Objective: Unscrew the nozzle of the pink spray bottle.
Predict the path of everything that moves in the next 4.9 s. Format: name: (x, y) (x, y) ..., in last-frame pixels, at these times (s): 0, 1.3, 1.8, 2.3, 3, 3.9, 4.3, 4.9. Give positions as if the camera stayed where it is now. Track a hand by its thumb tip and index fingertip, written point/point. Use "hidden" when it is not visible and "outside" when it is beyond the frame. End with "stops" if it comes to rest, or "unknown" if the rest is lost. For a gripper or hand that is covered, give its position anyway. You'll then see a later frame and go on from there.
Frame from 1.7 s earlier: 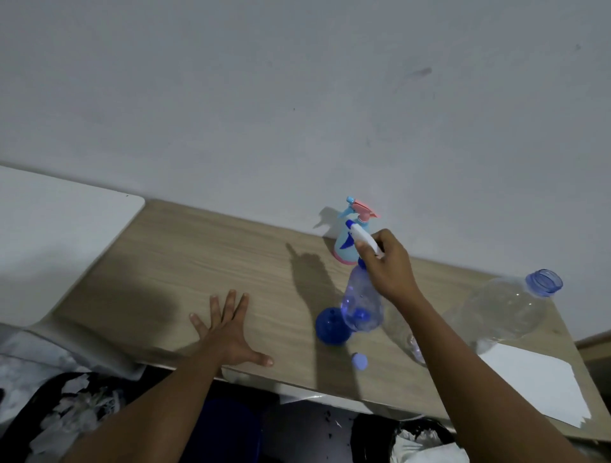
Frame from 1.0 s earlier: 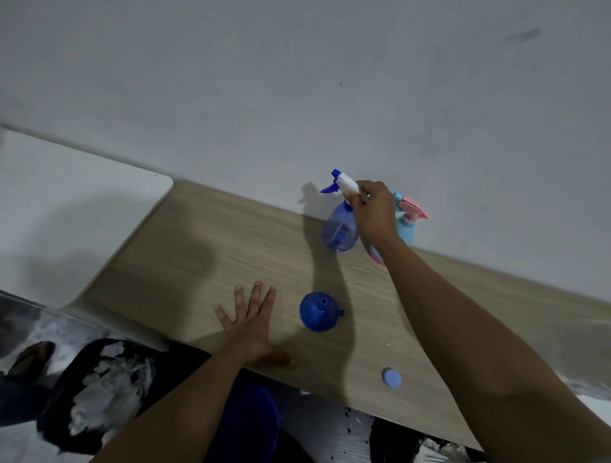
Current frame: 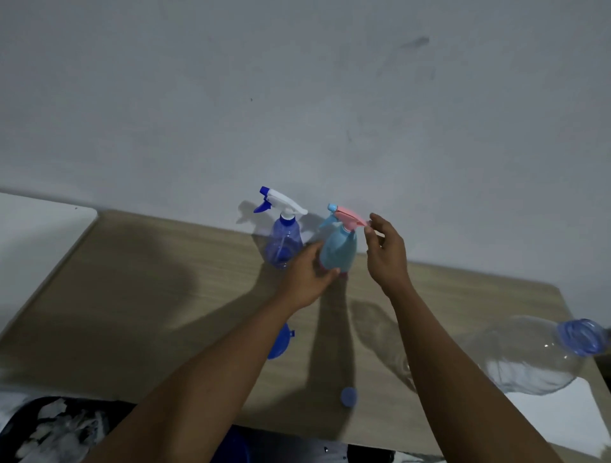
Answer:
light blue bottle with pink base: (339, 249) outside hidden hidden outside outside outside outside
pink spray nozzle with blue trigger: (347, 218) (473, 302) (601, 461) outside (566, 398) (549, 372) outside (443, 386)
left hand: (340, 268)/(331, 242) (421, 418)/(385, 306) outside/(425, 378) outside/(429, 388) outside/(400, 339) (425, 459)/(396, 319) (402, 457)/(380, 326) (333, 444)/(318, 368)
right hand: (369, 227)/(370, 216) (445, 293)/(438, 282) (476, 360)/(499, 336) (491, 374)/(508, 340) (460, 324)/(472, 290) (453, 297)/(460, 261) (502, 263)/(531, 227) (420, 331)/(423, 320)

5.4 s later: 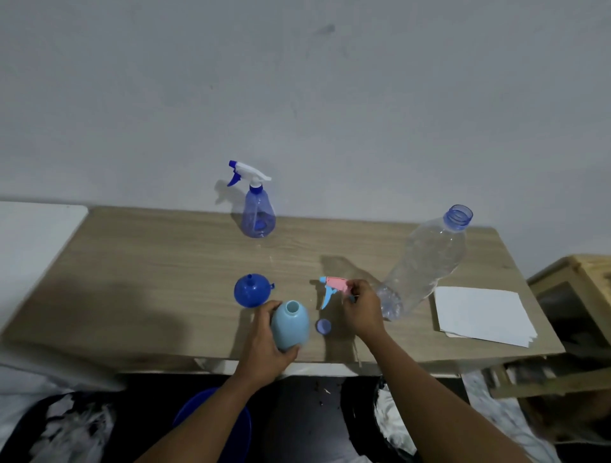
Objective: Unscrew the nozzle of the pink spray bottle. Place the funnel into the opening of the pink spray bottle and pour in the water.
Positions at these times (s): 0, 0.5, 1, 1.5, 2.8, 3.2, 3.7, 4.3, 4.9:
light blue bottle with pink base: (290, 326) (273, 323) (218, 313) (223, 312) (267, 308) (268, 308) (269, 309) (272, 313) (270, 321)
blue funnel: (252, 289) (252, 289) (246, 288) (261, 283) (273, 264) (266, 272) (267, 278) stops
clear plastic water bottle: (423, 264) (423, 264) (423, 264) (423, 264) (423, 264) (423, 264) (423, 264) (419, 267) (394, 276)
left hand: (302, 347)/(283, 304) (284, 345)/(265, 301) (232, 336)/(206, 298) (236, 333)/(209, 297) (265, 322)/(255, 289) (264, 320)/(254, 289) (261, 324)/(254, 290) (276, 318)/(240, 279) (282, 302)/(256, 263)
right hand: (350, 298)/(347, 289) (347, 295)/(346, 291) (248, 309)/(254, 280) (255, 299)/(270, 271) (251, 279)/(271, 245) (253, 276)/(270, 252) (410, 290)/(434, 290) (395, 272)/(439, 229) (340, 297)/(346, 232)

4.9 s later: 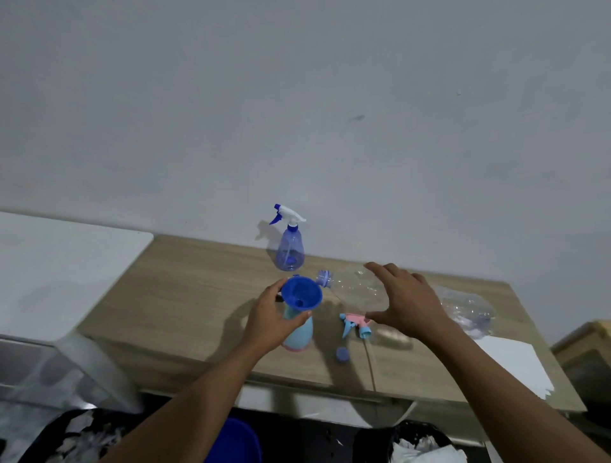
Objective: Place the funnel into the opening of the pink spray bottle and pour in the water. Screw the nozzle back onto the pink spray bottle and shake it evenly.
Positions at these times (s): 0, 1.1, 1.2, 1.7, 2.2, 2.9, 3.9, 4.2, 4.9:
light blue bottle with pink base: (299, 330) (298, 329) (298, 330) (298, 329) (299, 330) (298, 328) (297, 321) (297, 322) (274, 315)
blue funnel: (301, 294) (301, 294) (301, 294) (301, 294) (301, 294) (301, 294) (343, 269) (344, 300) (311, 326)
clear plastic water bottle: (406, 300) (408, 272) (407, 279) (414, 296) (422, 298) stops
left hand: (310, 315)/(292, 280) (310, 314)/(291, 281) (309, 315)/(291, 281) (308, 316)/(291, 282) (307, 316)/(290, 282) (303, 322)/(282, 282) (303, 331)/(293, 294) (303, 331)/(295, 301) (281, 328)/(270, 297)
right hand: (359, 312)/(366, 260) (365, 295)/(352, 249) (363, 299)/(356, 250) (402, 294)/(436, 269) (410, 296)/(449, 272) (387, 273)/(398, 253) (337, 278)/(354, 251) (336, 303)/(353, 278) (307, 339)/(310, 310)

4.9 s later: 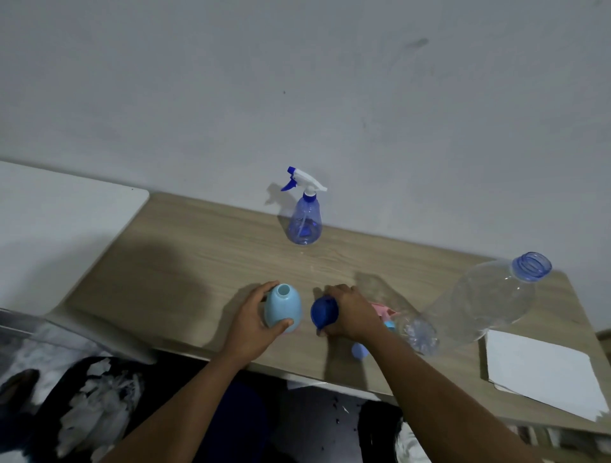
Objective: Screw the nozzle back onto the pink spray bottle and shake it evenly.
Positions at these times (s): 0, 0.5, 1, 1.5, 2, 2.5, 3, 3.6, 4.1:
light blue bottle with pink base: (283, 307) (290, 309) (296, 309) (298, 311) (337, 309) (365, 309) (373, 308) (371, 303) (382, 292)
pink spray nozzle with blue trigger: (382, 312) (375, 314) (375, 317) (381, 294) (465, 188) (470, 185) (479, 180) (554, 122) (433, 189)
left hand: (290, 323)/(278, 285) (301, 333)/(288, 291) (307, 334)/(295, 290) (311, 337)/(294, 293) (347, 341)/(334, 287) (379, 347)/(364, 275) (392, 347)/(377, 274) (390, 341)/(370, 257) (397, 322)/(377, 248)
right hand: (320, 335)/(325, 298) (382, 333)/(382, 307) (381, 331)/(382, 315) (387, 305)/(391, 288) (445, 205)/(460, 192) (449, 215)/(485, 183) (455, 214)/(493, 177) (507, 168)/(563, 132) (429, 213)/(445, 180)

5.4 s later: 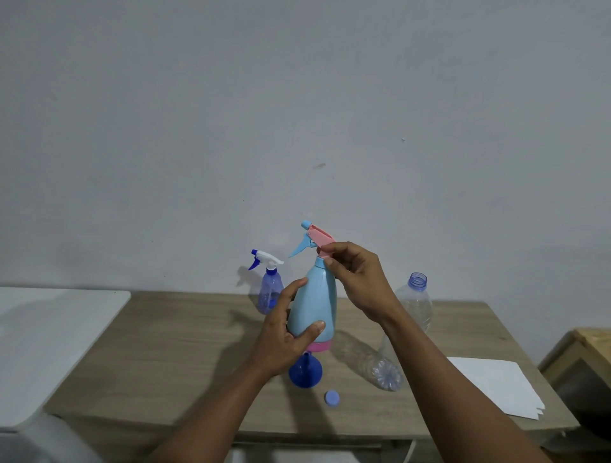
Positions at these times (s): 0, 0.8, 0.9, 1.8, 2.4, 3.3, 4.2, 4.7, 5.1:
light blue bottle with pink base: (313, 308) (314, 312) (315, 312) (313, 312) (313, 311) (366, 407) (314, 298) (303, 295) (304, 295)
pink spray nozzle with blue trigger: (320, 239) (320, 241) (319, 242) (317, 240) (320, 242) (327, 341) (313, 266) (301, 263) (302, 265)
left hand: (326, 324)/(305, 280) (326, 329)/(305, 283) (327, 330)/(305, 284) (324, 328)/(303, 281) (325, 327)/(301, 282) (267, 399)/(231, 371) (268, 402)/(236, 354) stops
right hand: (327, 259)/(321, 251) (323, 261)/(322, 249) (324, 260)/(321, 250) (325, 264)/(319, 243) (324, 261)/(340, 247) (313, 333)/(321, 358) (313, 270)/(315, 274) (302, 269)/(306, 261) (335, 350)/(334, 342)

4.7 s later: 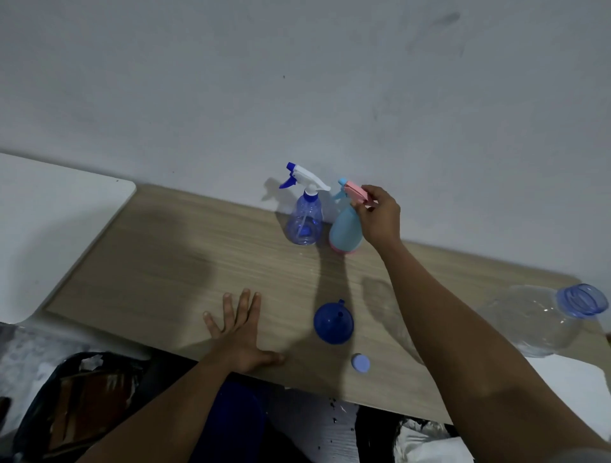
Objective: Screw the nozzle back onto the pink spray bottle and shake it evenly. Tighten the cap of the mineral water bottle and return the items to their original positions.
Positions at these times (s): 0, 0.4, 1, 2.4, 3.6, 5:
clear plastic water bottle: (520, 325) (520, 325) (520, 325) (562, 381) (570, 383) (562, 372)
small blue bottle cap: (361, 363) (361, 363) (395, 383) (584, 298) (570, 295) (569, 293)
left hand: (288, 359)/(255, 293) (289, 361)/(255, 293) (321, 371)/(292, 322) (565, 365)/(585, 318) (561, 363)/(577, 315) (561, 371)/(553, 300)
right hand: (355, 202)/(362, 190) (377, 315)/(377, 303) (392, 393)/(391, 375) outside/(596, 294) (603, 309)/(590, 302) (604, 327)/(606, 294)

